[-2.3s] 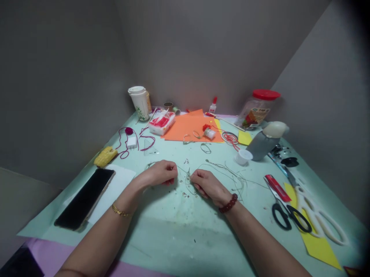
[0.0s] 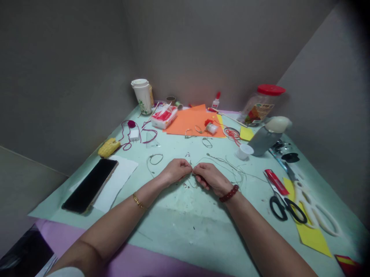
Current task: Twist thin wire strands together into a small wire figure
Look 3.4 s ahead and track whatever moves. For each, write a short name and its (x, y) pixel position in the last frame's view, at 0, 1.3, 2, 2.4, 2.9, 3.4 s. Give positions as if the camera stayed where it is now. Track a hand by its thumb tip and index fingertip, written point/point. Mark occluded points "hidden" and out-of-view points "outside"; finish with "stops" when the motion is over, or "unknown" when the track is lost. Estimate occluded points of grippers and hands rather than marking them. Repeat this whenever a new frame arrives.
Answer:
right hand: (194, 172)/(198, 176) (202, 175)/(202, 180) (200, 168)/(196, 174) (199, 168)/(196, 165) (200, 167)/(198, 169) (200, 168)/(197, 172)

